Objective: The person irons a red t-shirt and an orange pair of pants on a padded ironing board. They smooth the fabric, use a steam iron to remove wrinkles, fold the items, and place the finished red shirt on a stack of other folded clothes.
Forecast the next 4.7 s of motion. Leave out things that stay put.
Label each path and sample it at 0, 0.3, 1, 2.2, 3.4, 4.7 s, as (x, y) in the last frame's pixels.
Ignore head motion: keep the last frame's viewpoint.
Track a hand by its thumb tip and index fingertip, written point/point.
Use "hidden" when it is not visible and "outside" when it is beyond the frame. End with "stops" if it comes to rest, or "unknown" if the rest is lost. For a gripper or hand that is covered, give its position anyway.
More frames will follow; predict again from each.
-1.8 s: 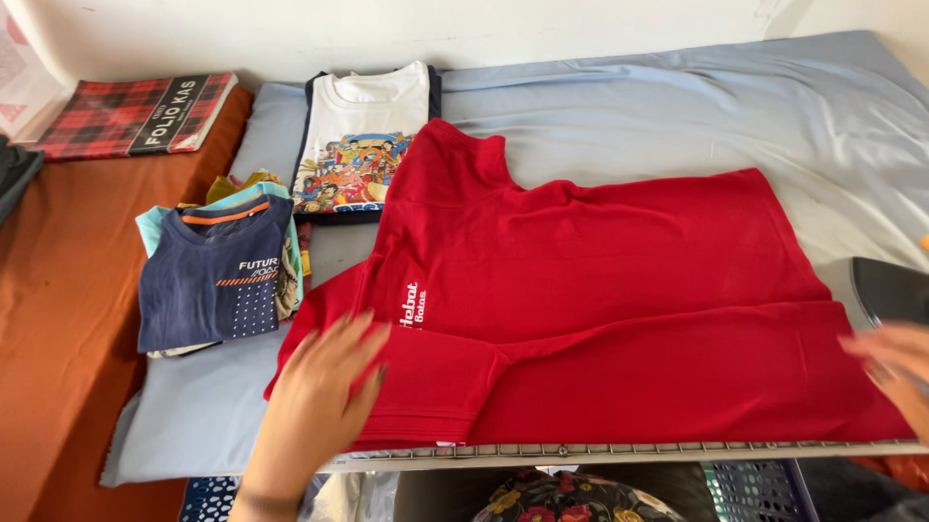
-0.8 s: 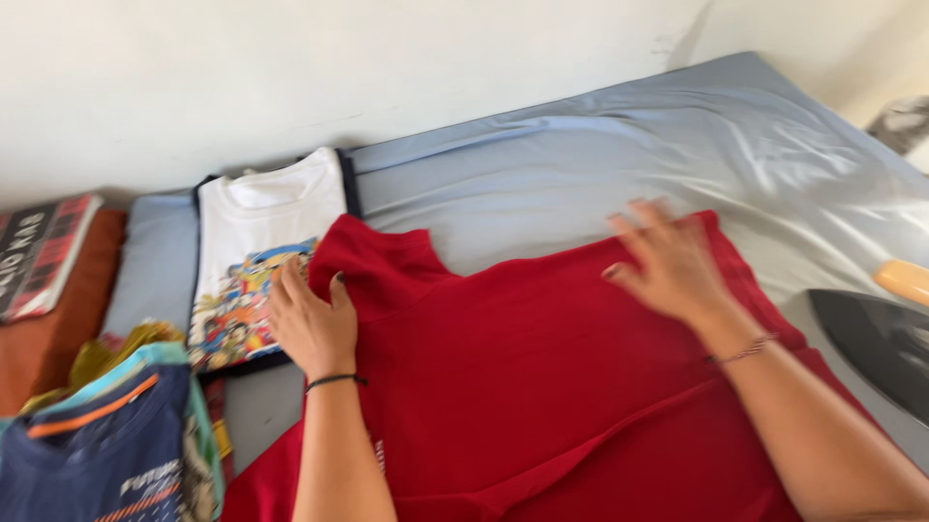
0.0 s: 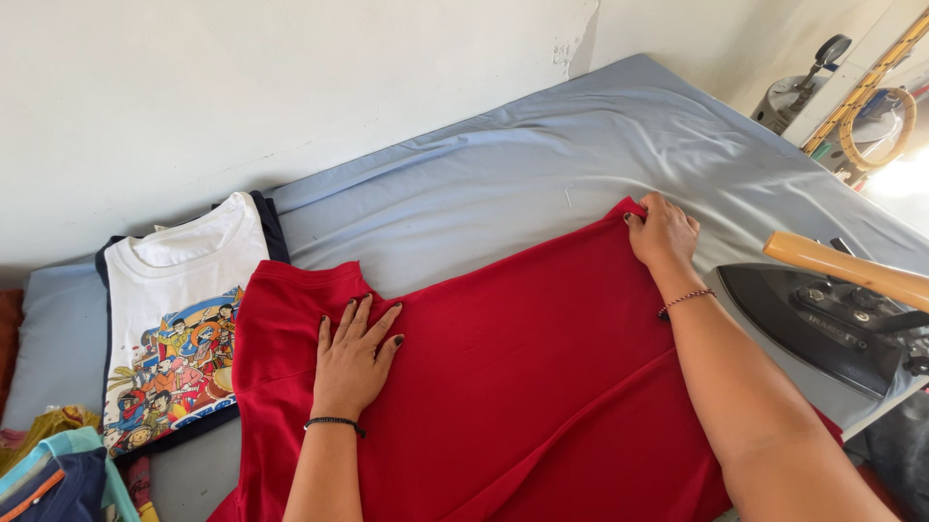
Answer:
red t-shirt: (501, 391) (495, 415) (495, 415) (495, 415) (495, 415) (453, 444)
black steam iron with wooden handle: (824, 312) (824, 312) (824, 312) (622, 258) (477, 333) (261, 499)
left hand: (398, 337)/(396, 305) (395, 341)/(395, 307) (462, 367)/(438, 311) (516, 402)/(487, 332) (451, 362)/(396, 297) (244, 356)/(234, 354)
right hand: (629, 217)/(642, 205) (534, 313)/(528, 262) (826, 290)/(827, 269) (639, 235)/(651, 213) (496, 302)/(510, 276) (314, 436)/(327, 392)

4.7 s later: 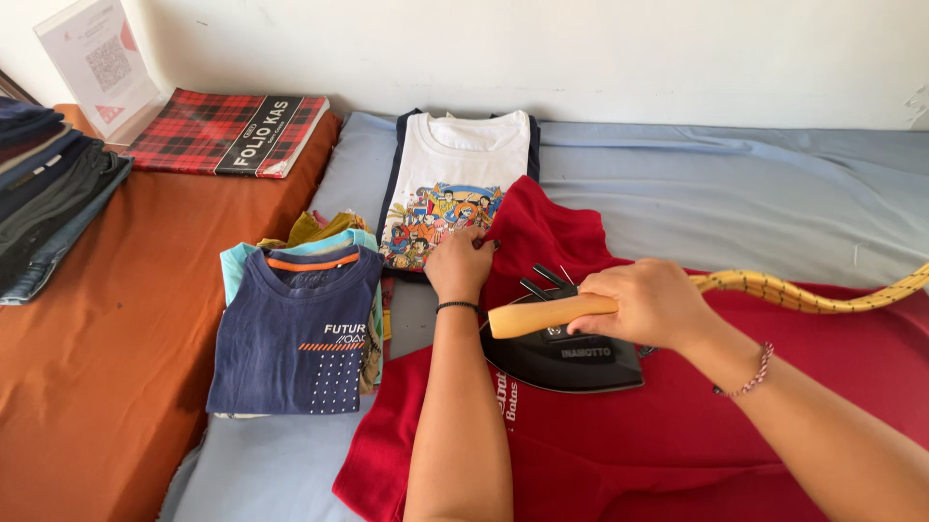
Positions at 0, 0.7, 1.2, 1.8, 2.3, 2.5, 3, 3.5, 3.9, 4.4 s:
red t-shirt: (660, 406) (658, 406) (684, 408) (694, 400) (689, 407) (687, 419) (711, 469) (690, 493) (687, 521) outside
black steam iron with wooden handle: (566, 345) (669, 291) (898, 355) outside stops
left hand: (491, 240)/(482, 235) (494, 237)/(484, 233) (489, 243)/(478, 239) (513, 238)/(479, 224) (513, 235)/(496, 217) (508, 232)/(505, 217) (469, 304)/(484, 295) (447, 420)/(426, 424) (495, 438)/(448, 426) (485, 464)/(463, 448)
right hand: (571, 327)/(590, 299) (685, 273)/(717, 267) outside outside unknown

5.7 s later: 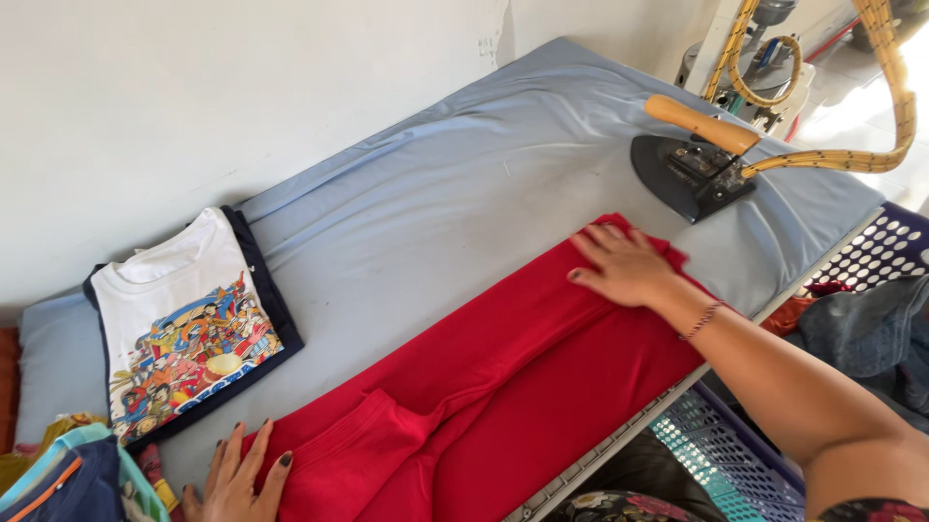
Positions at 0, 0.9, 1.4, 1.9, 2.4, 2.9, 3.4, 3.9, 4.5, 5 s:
red t-shirt: (479, 391) (487, 401) (481, 402) (469, 402) (469, 402) (469, 402) (478, 392) (478, 409) (463, 387) (459, 397)
left hand: (288, 458)/(264, 423) (243, 445)/(237, 427) (270, 502)/outside (305, 519)/(269, 502) (392, 457)/(355, 421) (390, 460)/(385, 428) (381, 456)/(383, 442) (411, 443)/(411, 422) (580, 331)/(586, 296) (579, 330)/(586, 298)
right hand: (569, 278)/(572, 236) (604, 220)/(617, 212) (561, 289)/(553, 257) (438, 518)/(387, 451) (627, 313)/(625, 270) (665, 271)/(644, 256) (652, 271)/(643, 266) (634, 227)/(637, 226) (599, 209)/(614, 209) (558, 257)/(550, 220)

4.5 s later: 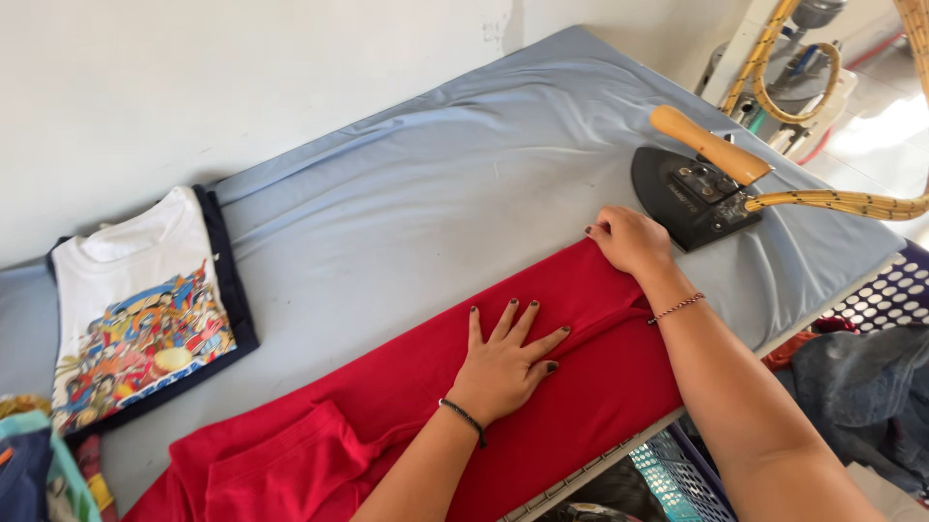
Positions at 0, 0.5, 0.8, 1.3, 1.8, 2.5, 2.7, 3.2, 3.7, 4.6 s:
black steam iron with wooden handle: (694, 188) (694, 188) (685, 190) (681, 204) (614, 302) (619, 307) (626, 284) (612, 312) (600, 308) (550, 302)
left hand: (553, 364)/(564, 326) (553, 363)/(563, 328) (550, 363)/(564, 328) (548, 362)/(564, 328) (544, 361)/(558, 328) (543, 360)/(557, 327) (544, 361)/(557, 328) (541, 368)/(557, 337) (510, 353)/(467, 288) (472, 361)/(427, 302)
right hand: (589, 230)/(605, 231) (540, 279)/(535, 237) (667, 157)/(690, 105) (693, 182)/(683, 136) (617, 280)/(590, 244) (623, 285)/(599, 243) (629, 258)/(607, 218) (614, 300)/(585, 258) (593, 295)/(572, 253) (518, 299)/(540, 269)

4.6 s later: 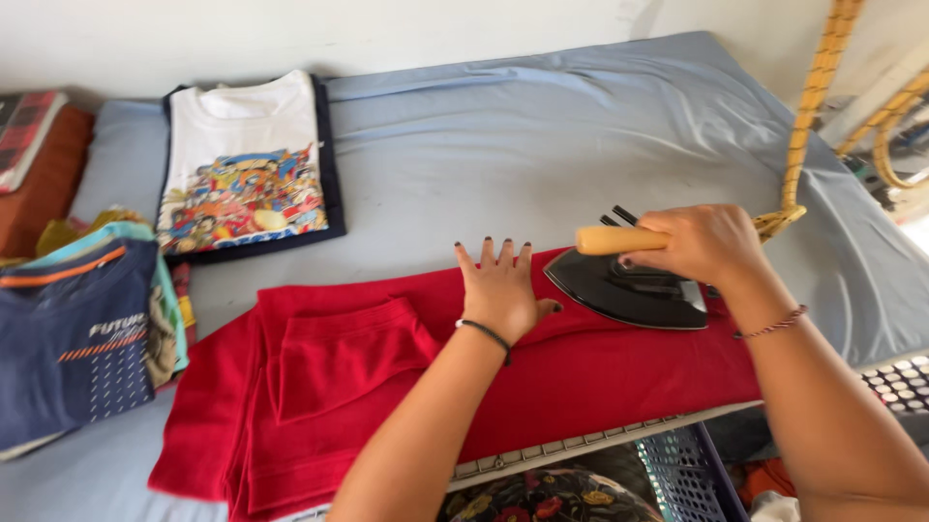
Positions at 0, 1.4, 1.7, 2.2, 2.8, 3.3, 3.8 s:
black steam iron with wooden handle: (631, 280) (476, 287) (469, 291) (592, 267) (573, 269) (481, 283) (510, 238)
left hand: (558, 308)/(524, 243) (412, 375)/(376, 324) (411, 374)/(376, 324) (409, 374)/(380, 326) (413, 371)/(381, 324) (401, 389)/(365, 340) (314, 445)/(279, 402)
right hand: (623, 261)/(651, 238) (468, 277)/(493, 245) (459, 286)/(484, 252) (598, 255)/(622, 226) (573, 254)/(602, 230) (486, 265)/(484, 225) (519, 211)/(498, 168)

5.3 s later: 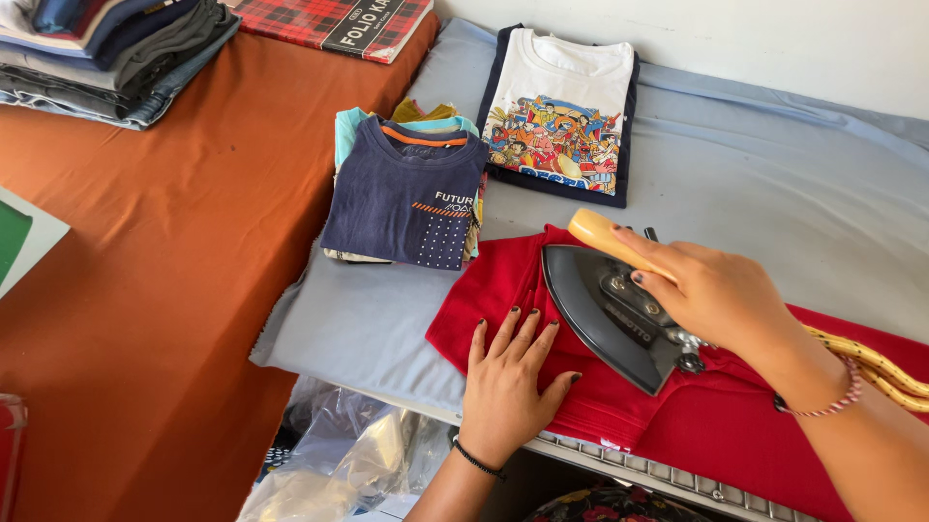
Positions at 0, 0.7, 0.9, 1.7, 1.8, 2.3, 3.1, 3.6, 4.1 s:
black steam iron with wooden handle: (614, 307) (624, 334) (637, 368) (635, 356) (655, 368) (673, 291) (856, 390) outside outside
left hand: (570, 376)/(550, 322) (567, 370)/(552, 321) (568, 374)/(550, 314) (570, 377)/(549, 315) (568, 378)/(548, 316) (570, 373)/(549, 312) (563, 366)/(546, 311) (680, 409)/(669, 336) (663, 412)/(663, 343)
right hand: (646, 277)/(619, 230) (643, 305)/(620, 245) (656, 347)/(624, 280) (650, 331)/(618, 269) (675, 349)/(639, 281) (696, 262)/(673, 210) (900, 384)/(887, 310) outside outside

